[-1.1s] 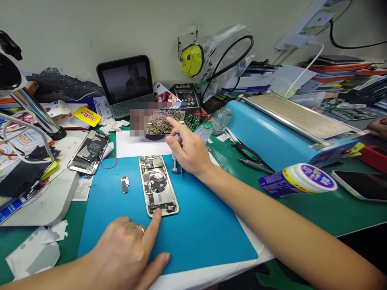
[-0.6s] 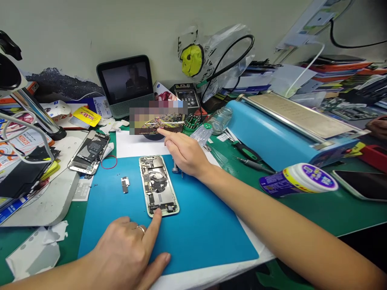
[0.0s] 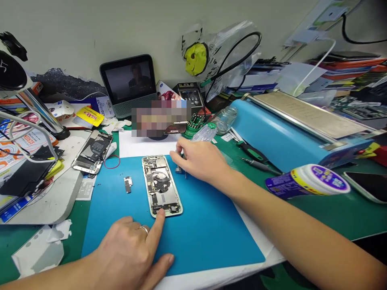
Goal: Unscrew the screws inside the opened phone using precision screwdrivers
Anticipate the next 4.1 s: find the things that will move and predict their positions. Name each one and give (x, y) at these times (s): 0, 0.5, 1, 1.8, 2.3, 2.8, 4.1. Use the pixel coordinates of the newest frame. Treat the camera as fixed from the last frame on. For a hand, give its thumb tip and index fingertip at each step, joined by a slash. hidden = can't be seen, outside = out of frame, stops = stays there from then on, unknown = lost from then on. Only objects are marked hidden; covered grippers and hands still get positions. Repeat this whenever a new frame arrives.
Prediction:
gray precision screwdriver: (179, 161) (179, 156) (166, 167) (189, 153) (185, 149) (185, 148) (188, 152)
right hand: (175, 151)/(179, 156) (182, 157)/(187, 164) (170, 172)/(165, 166) (182, 142)/(181, 144) (177, 151)/(176, 132) (182, 152)/(183, 121) (177, 153)/(181, 124)

